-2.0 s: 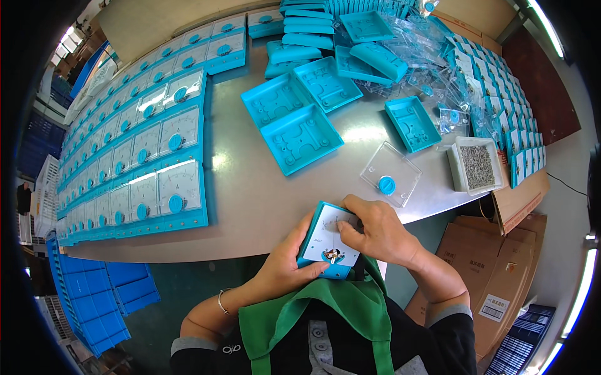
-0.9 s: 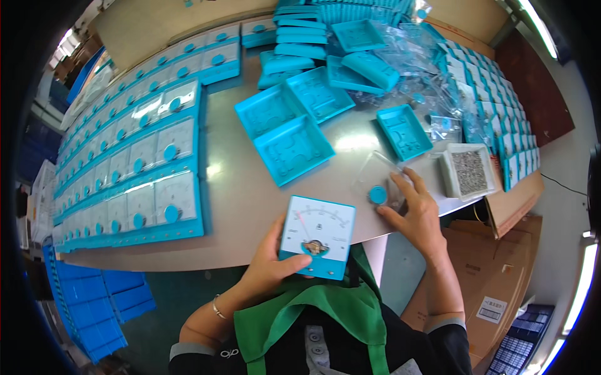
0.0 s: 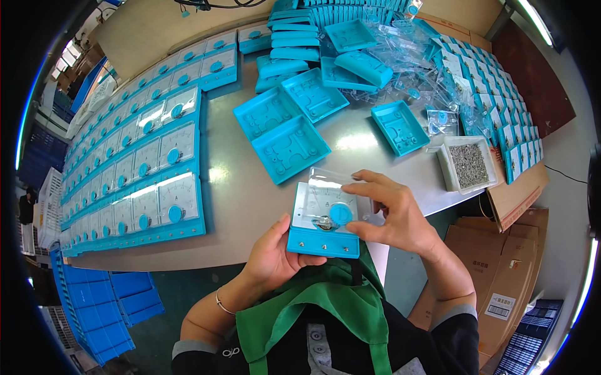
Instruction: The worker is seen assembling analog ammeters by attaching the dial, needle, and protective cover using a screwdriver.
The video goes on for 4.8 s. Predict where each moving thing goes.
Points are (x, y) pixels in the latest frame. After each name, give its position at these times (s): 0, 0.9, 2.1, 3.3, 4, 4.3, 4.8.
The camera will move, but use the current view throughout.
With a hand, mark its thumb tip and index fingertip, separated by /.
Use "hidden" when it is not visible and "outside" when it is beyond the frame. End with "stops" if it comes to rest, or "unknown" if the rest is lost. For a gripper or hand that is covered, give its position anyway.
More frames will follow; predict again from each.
teal ammeter with white dial: (325, 220) (306, 219) (328, 225) (323, 233) (316, 233) (313, 224) (312, 223)
clear cover with teal knob: (340, 201) (366, 177) (326, 211) (323, 230) (314, 228) (325, 218) (307, 229)
left hand: (282, 215)/(316, 217) (264, 221)/(294, 217) (287, 220)/(319, 223) (309, 256)/(314, 227) (303, 255)/(308, 227) (310, 249)/(306, 213) (273, 222)/(275, 184)
right hand: (357, 228)/(354, 186) (374, 208)/(385, 166) (345, 239)/(336, 199) (339, 218)/(339, 182) (335, 255)/(334, 196) (342, 250)/(337, 192) (333, 256)/(317, 209)

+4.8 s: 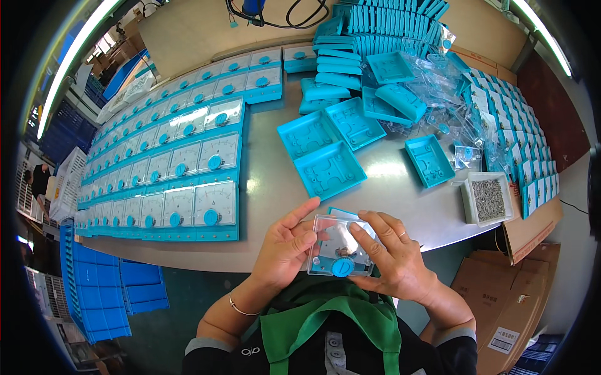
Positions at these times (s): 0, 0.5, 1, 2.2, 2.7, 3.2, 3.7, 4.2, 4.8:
clear cover with teal knob: (342, 247) (339, 249) (342, 251) (333, 253) (332, 255) (332, 252) (363, 251) (341, 242) (344, 241)
left hand: (311, 237)/(314, 202) (310, 237)/(319, 211) (310, 240)/(312, 204) (322, 240)/(313, 200) (321, 242)/(315, 202) (315, 241)/(312, 200) (323, 278)/(320, 245) (320, 273)/(325, 236) (317, 268)/(327, 234)

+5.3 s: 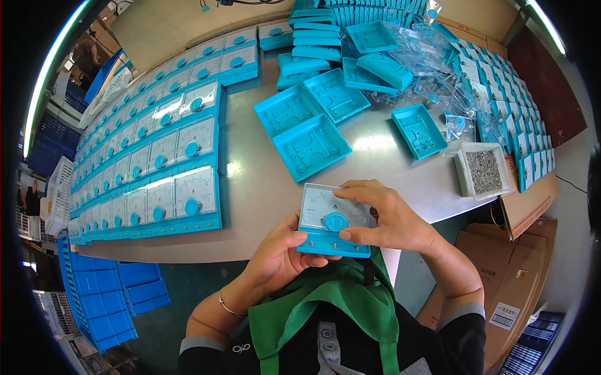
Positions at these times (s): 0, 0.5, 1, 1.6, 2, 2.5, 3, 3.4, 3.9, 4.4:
teal ammeter with white dial: (335, 223) (335, 223) (335, 222) (336, 220) (323, 216) (325, 215) (274, 232) (268, 227) (275, 224) (274, 217)
clear cover with teal knob: (336, 210) (334, 208) (334, 204) (333, 207) (319, 207) (321, 206) (250, 231) (239, 220) (247, 216) (254, 218)
teal plastic back case: (312, 147) (312, 147) (312, 147) (312, 147) (312, 147) (312, 147) (311, 146) (354, 176) (348, 181) (301, 216)
small black screwdriver: hidden hidden hidden hidden hidden hidden (385, 192) (403, 240) hidden hidden
left hand: (303, 230)/(320, 210) (304, 231)/(323, 215) (301, 223)/(325, 215) (303, 226)/(323, 213) (307, 238)/(312, 209) (306, 235)/(302, 195) (273, 246)/(254, 180) (265, 251)/(255, 180) (278, 248)/(272, 175) (296, 252)/(269, 180)
right hand: (348, 239)/(341, 193) (346, 235)/(339, 193) (348, 221)/(339, 193) (348, 231)/(338, 195) (360, 230)/(369, 186) (349, 234)/(350, 228) (311, 204)/(312, 185) (375, 192)/(368, 200) (365, 207)/(347, 165) (314, 263)/(315, 196)

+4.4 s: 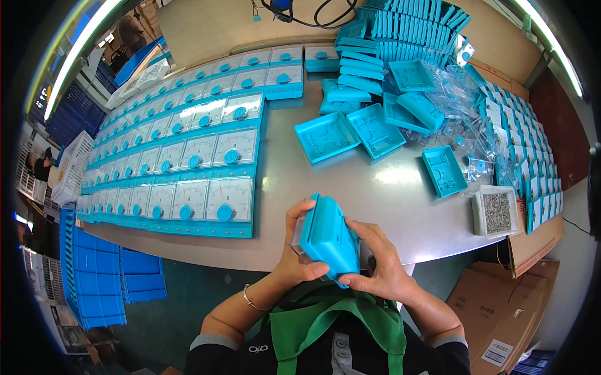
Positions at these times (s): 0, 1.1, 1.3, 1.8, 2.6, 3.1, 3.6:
teal ammeter with white dial: (315, 236) (290, 121) (274, 113) (284, 113) stops
clear cover with teal knob: (300, 235) (290, 116) (273, 107) (284, 105) stops
teal plastic back case: (335, 238) (300, 129) (280, 128) hidden hidden hidden hidden
teal plastic back case: (327, 137) (346, 158) (354, 171) (360, 171) stops
teal ammeter with white dial: hidden hidden hidden (535, 208) (372, 199) (358, 232) (373, 244)
small black screwdriver: hidden (408, 216) (421, 228) (429, 228) (447, 227) (400, 230) (405, 236)
left hand: (327, 271)/(308, 201) (280, 148)/(291, 115) (269, 142)/(277, 108) (281, 226)/(294, 192) (356, 208)/(376, 202) (357, 243)/(361, 227) (370, 256)/(374, 243)
right hand: (341, 282)/(351, 222) (340, 191)/(352, 177) (361, 200)/(370, 177) (526, 218)/(530, 212) (394, 240)/(392, 220) (443, 183)/(436, 173) (426, 183)/(417, 178)

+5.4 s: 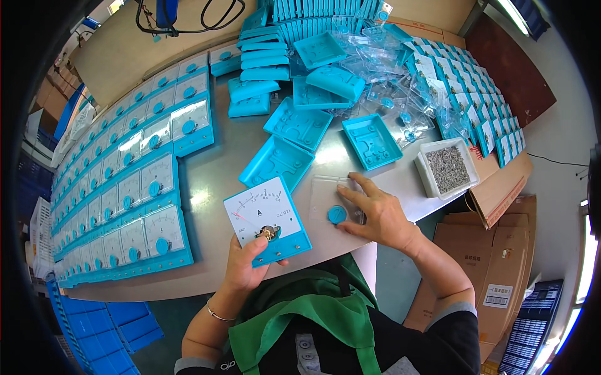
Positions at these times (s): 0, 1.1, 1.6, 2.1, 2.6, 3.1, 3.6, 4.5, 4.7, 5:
teal plastic back case: (276, 166) (276, 166) (276, 166) (276, 166) (276, 166) (276, 166) (276, 166) (276, 166) (276, 166) (278, 179)
teal ammeter with white dial: (268, 221) (300, 237) (300, 239) (301, 241) (297, 241) (298, 249) (304, 252) (268, 238) (238, 244) (242, 254)
clear cover with teal knob: (337, 202) (300, 219) (296, 226) (294, 227) (294, 236) (296, 241) (302, 244) (254, 246) (214, 244) (217, 251)
left hand: (262, 240)/(268, 217) (259, 230)/(296, 226) (257, 230)/(295, 226) (254, 231)/(298, 228) (290, 258)/(298, 234) (281, 270)/(299, 244) (286, 270)/(300, 248) (277, 268)/(219, 210) (253, 267)/(204, 208) (250, 276)/(210, 213)
right hand: (348, 226)/(343, 189) (322, 246)/(308, 203) (319, 251)/(304, 212) (316, 252)/(305, 215) (318, 259)/(303, 221) (311, 259)/(304, 257) (312, 267)/(306, 263) (296, 269)/(304, 257) (269, 267)/(275, 248) (300, 211)/(305, 201)

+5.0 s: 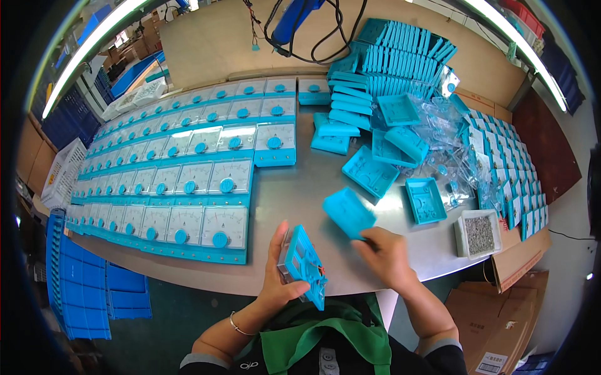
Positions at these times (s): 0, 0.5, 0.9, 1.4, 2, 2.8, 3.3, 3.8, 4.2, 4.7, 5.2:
teal plastic back case: (349, 213) (369, 241) (371, 243) (331, 261) (345, 261) (292, 202) (289, 207) stops
teal ammeter with white dial: (305, 266) (326, 264) (319, 265) (312, 259) (335, 260) (284, 182) (290, 183) stops
clear cover with teal knob: (285, 258) (309, 254) (299, 257) (300, 258) (324, 259) (286, 174) stops
teal ammeter with white dial: hidden hidden hidden hidden hidden hidden (514, 211) (367, 222) (345, 253) (354, 265) (353, 270)
small black screwdriver: hidden hidden hidden hidden hidden hidden hidden (429, 258) (383, 256) (391, 267) (405, 265)
left hand: (309, 286)/(281, 224) (315, 289)/(301, 221) (310, 290)/(298, 223) (323, 289)/(305, 228) (340, 290)/(328, 233) (267, 211)/(280, 179) (320, 257)/(332, 217) (344, 226)/(364, 224) (344, 263)/(347, 251) (352, 276)/(355, 262) (353, 287)/(354, 273)
right hand: (361, 243)/(366, 237) (381, 258)/(391, 235) (372, 271)/(382, 230) (333, 301)/(345, 249) (343, 293)/(355, 246) (453, 231)/(451, 223) (504, 226)/(510, 224) (390, 269)/(387, 250) (420, 215)/(411, 205) (424, 236)/(412, 229) (429, 218)/(418, 211)

